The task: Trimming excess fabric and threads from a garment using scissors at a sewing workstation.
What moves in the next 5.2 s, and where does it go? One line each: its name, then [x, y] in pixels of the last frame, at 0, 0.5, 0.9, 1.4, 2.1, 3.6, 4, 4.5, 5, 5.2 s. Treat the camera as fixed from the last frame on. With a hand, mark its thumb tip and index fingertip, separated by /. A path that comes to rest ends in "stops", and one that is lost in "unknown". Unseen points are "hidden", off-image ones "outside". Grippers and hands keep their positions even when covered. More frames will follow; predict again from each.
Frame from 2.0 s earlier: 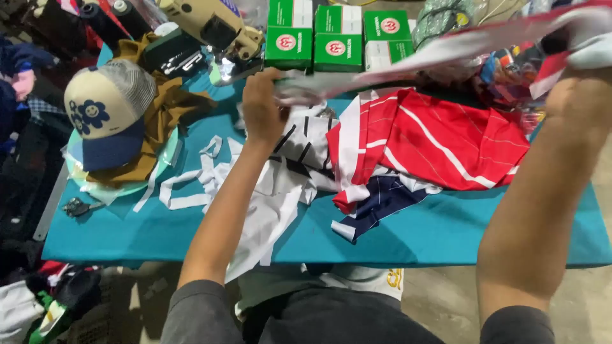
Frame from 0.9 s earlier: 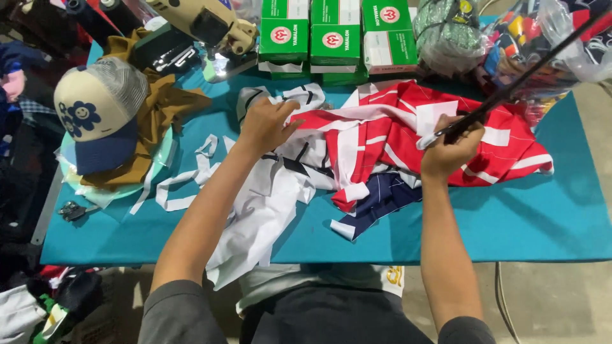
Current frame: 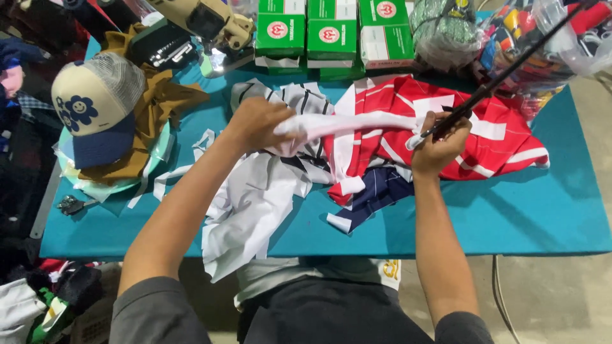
large black tailor scissors: [475, 98] [468, 89] [458, 87] [447, 87] [436, 85] [429, 86] [424, 89] [371, 97] [396, 89] [397, 89]
red fabric strip with white bands: [373, 120] [364, 106] [375, 105] [385, 103] [350, 95] [393, 111] [391, 122] [388, 120] [378, 122] [377, 117]
left hand: [294, 137]/[293, 115] [273, 46]/[276, 53] [310, 140]/[306, 132] [328, 96]/[328, 86] [264, 94]/[257, 96] [375, 116]/[373, 108] [376, 127]/[367, 104] [363, 149]/[374, 109] [367, 139]/[367, 128] [371, 135]/[368, 122]
right hand: [433, 109]/[445, 117] [424, 113]/[439, 117] [417, 111]/[430, 119] [409, 114]/[423, 121] [404, 118]/[421, 116] [381, 119]/[397, 123] [385, 137]/[394, 124] [361, 151]/[372, 137] [370, 139]/[384, 128] [369, 142]/[382, 130]

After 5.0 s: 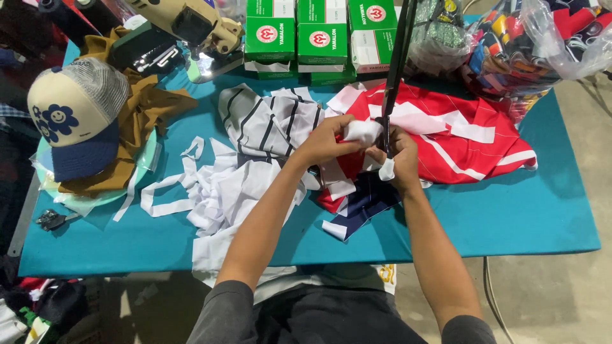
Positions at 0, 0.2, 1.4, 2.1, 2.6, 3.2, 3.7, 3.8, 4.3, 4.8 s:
large black tailor scissors: [390, 96] [390, 95] [393, 163] [384, 182] [382, 182] stops
red fabric strip with white bands: [373, 129] [372, 124] [348, 112] [364, 120] stops
left hand: [362, 146]/[362, 135] [366, 143]/[363, 129] [310, 93]/[305, 94] [341, 113]/[346, 114] [350, 109]/[355, 119] [349, 109]/[355, 119] stops
right hand: [365, 147]/[379, 134] [364, 149]/[376, 137] [422, 217]/[407, 206] [422, 247]/[407, 233] [407, 243]/[408, 232] [402, 237]/[408, 234] [399, 238]/[405, 234] stops

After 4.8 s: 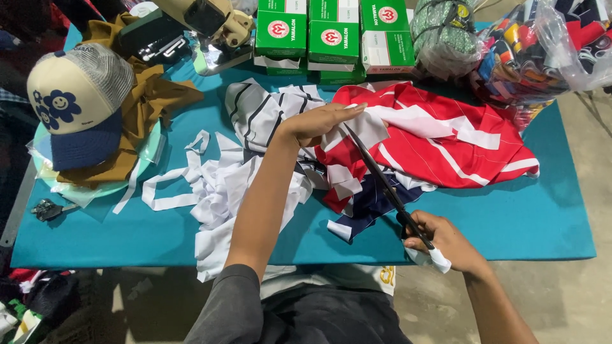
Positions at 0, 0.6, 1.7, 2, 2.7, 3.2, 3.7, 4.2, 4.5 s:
large black tailor scissors: [384, 184] [383, 185] [389, 189] [390, 191] [392, 199] [395, 200] [398, 203] [429, 173] [419, 102]
red fabric strip with white bands: [369, 124] [369, 124] [377, 138] [377, 139] [377, 147] [378, 149] [379, 151] [367, 113] [379, 125]
left hand: [361, 105]/[361, 118] [361, 107]/[358, 118] [364, 121]/[364, 127] [369, 124]/[370, 132] [353, 151]/[374, 141] [357, 160]/[392, 139] [361, 141]/[378, 143] [332, 71]/[342, 76] [377, 104]/[396, 70]
right hand: [400, 241]/[406, 237] [399, 239]/[410, 239] [402, 247]/[410, 241] [400, 246]/[413, 244] [406, 256]/[415, 247] [408, 251]/[423, 249] [414, 251]/[428, 250] [417, 227]/[426, 205] [380, 154]/[407, 134]

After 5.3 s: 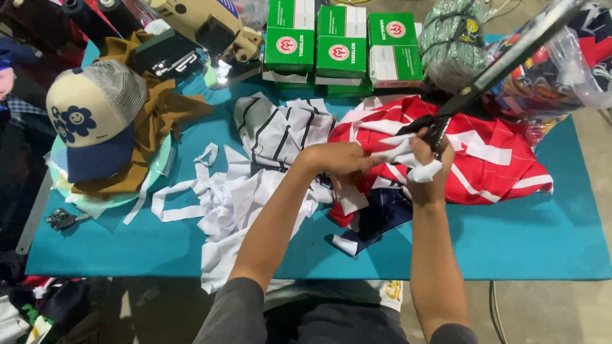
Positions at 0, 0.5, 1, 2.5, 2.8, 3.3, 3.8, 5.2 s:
large black tailor scissors: [459, 100] [444, 107] [415, 122] [379, 168] [379, 164] [368, 157] [366, 143] [362, 148]
red fabric strip with white bands: [390, 145] [383, 126] [370, 115] [371, 110] [368, 108] [355, 104] [352, 95] [345, 101]
left hand: [380, 159]/[366, 179] [380, 123]/[378, 124] [361, 93]/[363, 94] [365, 104]/[370, 96] [370, 114]/[369, 93] [351, 107]/[353, 79] [354, 102]/[346, 76] [346, 102]/[342, 74]
right hand: [412, 137]/[417, 134] [395, 143]/[405, 140] [391, 185]/[391, 170] [373, 223]/[364, 210] [372, 219]/[363, 207] [367, 215]/[362, 204] [367, 203]/[362, 196] [359, 205]/[363, 197]

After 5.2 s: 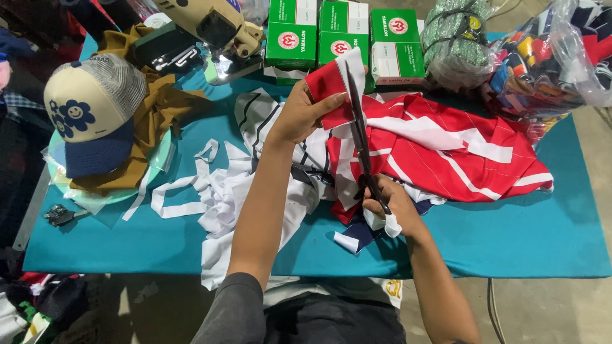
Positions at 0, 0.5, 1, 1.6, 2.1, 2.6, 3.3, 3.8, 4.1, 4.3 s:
large black tailor scissors: [362, 145] [363, 145] [363, 145] [374, 176] [422, 214] [399, 218] [388, 208] [380, 190] [371, 159] [358, 138]
red fabric strip with white bands: [346, 97] [346, 97] [344, 97] [329, 102] [385, 119] [384, 119] [380, 121] [374, 113] [359, 100] [349, 86]
left hand: [347, 98]/[343, 70] [347, 99]/[341, 69] [349, 102]/[341, 70] [317, 75]/[310, 69] [371, 102]/[382, 117] [357, 85]/[365, 87] [377, 101]/[378, 101] [373, 103]/[375, 90] [351, 85]/[355, 74] [348, 83]/[349, 71]
right hand: [359, 202]/[363, 194] [357, 201]/[364, 196] [359, 198]/[365, 197] [388, 226]/[383, 233] [422, 297]/[406, 276] [405, 292]/[395, 283] [388, 277]/[376, 266] [388, 264]/[374, 254] [368, 227]/[358, 208] [353, 205]/[353, 187]

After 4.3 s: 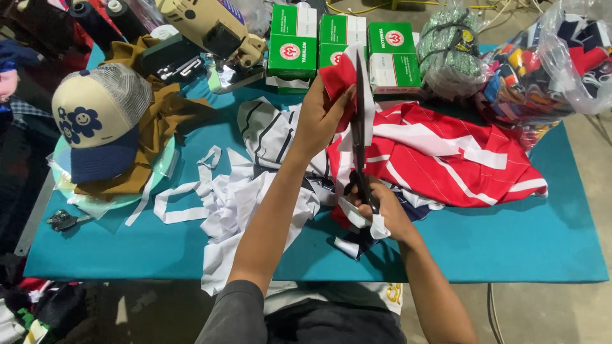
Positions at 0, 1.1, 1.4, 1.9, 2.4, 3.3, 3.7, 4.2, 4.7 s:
red fabric strip with white bands: [350, 94] [337, 98] [336, 99] [337, 109] [345, 109] [340, 105] stops
left hand: [349, 90]/[350, 79] [313, 74]/[325, 70] [313, 75]/[324, 67] [340, 95]/[328, 88] [346, 99]/[335, 75] [335, 103]/[330, 74] [330, 114]/[329, 73] [328, 121]/[325, 72] [331, 124]/[326, 73]
right hand: [354, 208]/[353, 192] [367, 211]/[352, 203] [358, 212]/[350, 200] [357, 209]/[352, 199] [360, 210]/[351, 200] [349, 207]/[349, 199] [354, 213]/[347, 200] [352, 213]/[349, 200] [348, 210]/[352, 201]

